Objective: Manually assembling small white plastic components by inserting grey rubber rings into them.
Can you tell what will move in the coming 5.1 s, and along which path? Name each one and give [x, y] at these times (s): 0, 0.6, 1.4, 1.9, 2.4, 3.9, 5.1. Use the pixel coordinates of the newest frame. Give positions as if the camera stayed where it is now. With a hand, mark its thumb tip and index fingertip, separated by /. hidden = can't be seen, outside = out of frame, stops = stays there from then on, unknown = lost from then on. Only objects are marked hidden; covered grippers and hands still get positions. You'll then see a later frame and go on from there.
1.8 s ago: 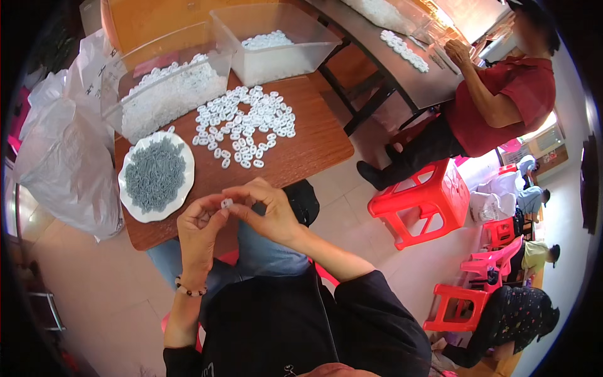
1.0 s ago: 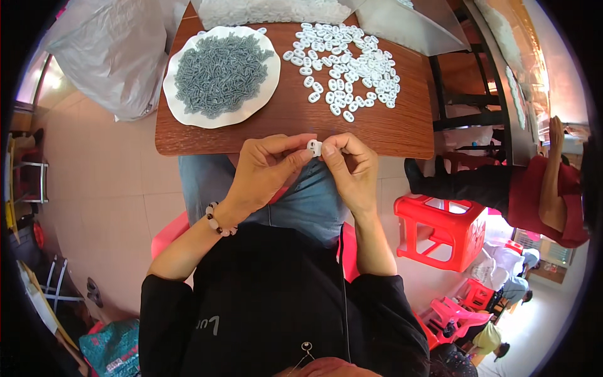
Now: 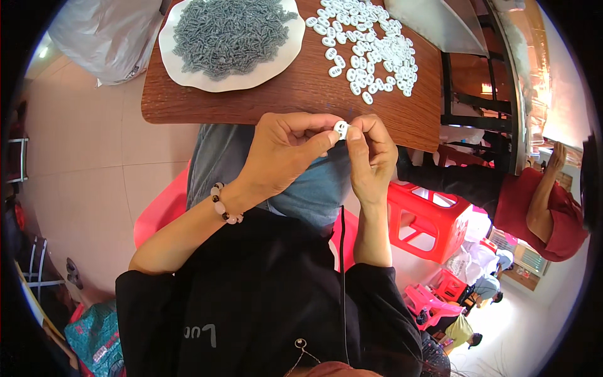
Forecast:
white oval plastic shell: hidden hidden hidden hidden hidden [352, 37] [319, 93]
left hand: [335, 136]/[340, 125] [334, 134]/[339, 124] [327, 132]/[333, 121] [326, 128]/[330, 118] [328, 126]/[332, 117] [314, 108]/[322, 115] [310, 98]/[318, 89]
right hand: [351, 131]/[350, 137] [350, 130]/[351, 136] [347, 129]/[347, 134] [344, 132]/[344, 134] [337, 128]/[339, 128] [358, 42]/[357, 33] [326, 96]/[326, 92]

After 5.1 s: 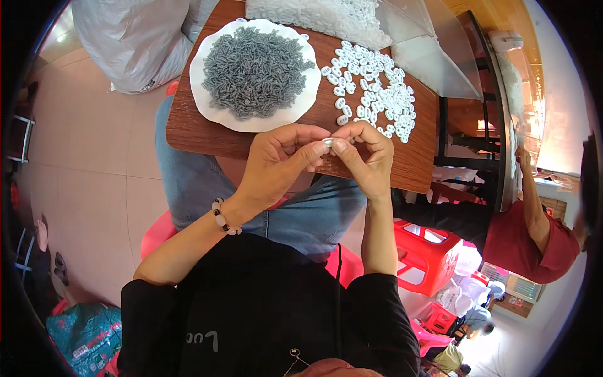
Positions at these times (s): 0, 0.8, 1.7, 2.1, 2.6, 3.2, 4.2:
white oval plastic shell: [329, 142] [316, 142] [315, 137] hidden hidden hidden hidden
small grey coil insert: hidden hidden hidden hidden [285, 74] [301, 104] [297, 108]
left hand: [321, 146]/[328, 138] [312, 136]/[315, 134] [316, 136]/[321, 125] [314, 133]/[319, 124] [308, 128]/[312, 125] [299, 116]/[305, 110] unknown
right hand: [334, 145]/[334, 141] [328, 72]/[329, 69] [298, 75]/[298, 65] [295, 72]/[296, 64] [293, 74]/[292, 66] [311, 96]/[297, 95] [299, 95]/[298, 100]

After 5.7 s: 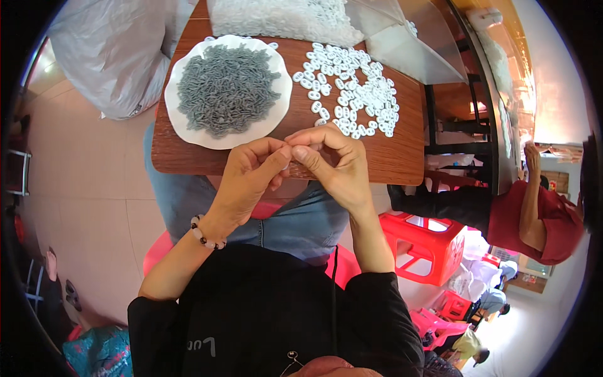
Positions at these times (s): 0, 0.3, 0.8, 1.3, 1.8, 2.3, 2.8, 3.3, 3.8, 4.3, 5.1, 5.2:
small grey coil insert: [289, 147] [295, 153] [295, 155] stops
white oval plastic piece: hidden hidden [338, 137] [338, 137] [338, 137] [338, 137] [340, 131] [337, 149] [326, 149] [321, 147] [321, 139] [322, 141]
right hand: [297, 151]/[294, 144] [304, 158]/[305, 155] [301, 222]/[300, 199] [324, 188]/[335, 166] [362, 184]/[365, 175] [356, 156]/[360, 149] [343, 133]/[345, 128] [347, 145]/[340, 140] [334, 153]/[328, 143] [331, 143]/[323, 140] stops

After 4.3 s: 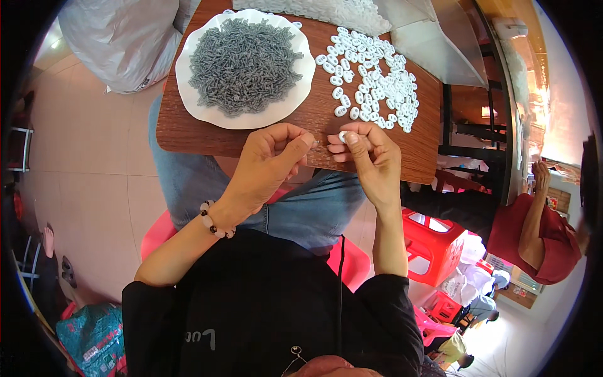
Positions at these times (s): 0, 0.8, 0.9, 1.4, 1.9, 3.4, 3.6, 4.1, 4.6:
white oval plastic piece: [344, 137] [345, 128] [346, 130] [354, 114] [358, 123] stops
white open plastic insert: hidden hidden hidden hidden [358, 78] [358, 96] [350, 118] [334, 144] [335, 143]
right hand: [352, 132]/[344, 128] [349, 132]/[347, 126] [351, 131]/[347, 127] [360, 121]/[361, 115] [363, 78]/[360, 68] [365, 93]/[360, 85] [355, 120]/[349, 112] [331, 147]/[331, 145] [336, 142]/[334, 138]

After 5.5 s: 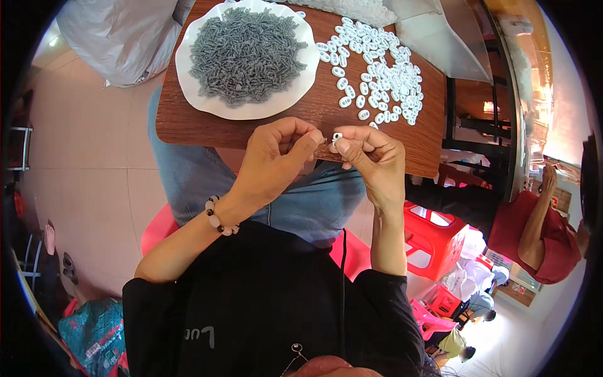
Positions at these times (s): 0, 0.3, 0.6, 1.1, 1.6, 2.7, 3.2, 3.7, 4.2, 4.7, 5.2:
white oval plastic shell: hidden hidden hidden hidden hidden hidden [314, 148] [324, 138] [325, 138] stops
small grey coil insert: [325, 139] [329, 144] [330, 146] [328, 147] [329, 147] [324, 148] [328, 140] [337, 137] [339, 142] [327, 154] [329, 160]
white open plastic insert: [336, 139] [339, 143] [337, 146] [335, 147] [335, 147] [329, 148] [334, 140] [346, 139] [347, 145] [335, 155] [339, 160]
left hand: [320, 136]/[321, 142] [323, 142]/[323, 145] [324, 145]/[324, 148] [323, 145]/[324, 149] [324, 147]/[323, 149] [325, 147]/[321, 149] [317, 134]/[324, 143] [319, 137]/[326, 129] [318, 137]/[325, 129] [321, 138]/[329, 129] [319, 136]/[324, 131]
right hand: [342, 140]/[338, 135] [344, 144]/[341, 146] [343, 145]/[340, 150] [339, 147]/[338, 151] [340, 146]/[337, 151] [332, 148]/[332, 152] [339, 140]/[335, 145] [353, 139]/[347, 139] [357, 143]/[345, 146] [342, 153]/[333, 152] [346, 160]/[342, 163]

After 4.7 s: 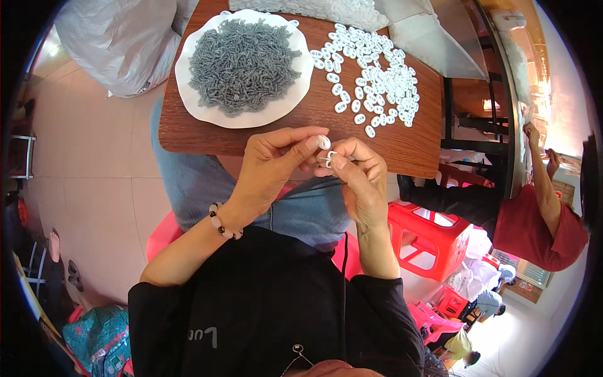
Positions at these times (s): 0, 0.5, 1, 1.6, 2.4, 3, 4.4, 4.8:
small grey coil insert: [322, 158] [325, 164] [324, 158] [308, 166] [328, 148] stops
white open plastic insert: [331, 159] [334, 164] [334, 158] [319, 166] [336, 151] stops
right hand: [336, 156]/[328, 157] [340, 163]/[337, 166] [340, 158]/[334, 160] [323, 169]/[323, 167] [339, 153]/[340, 157] stops

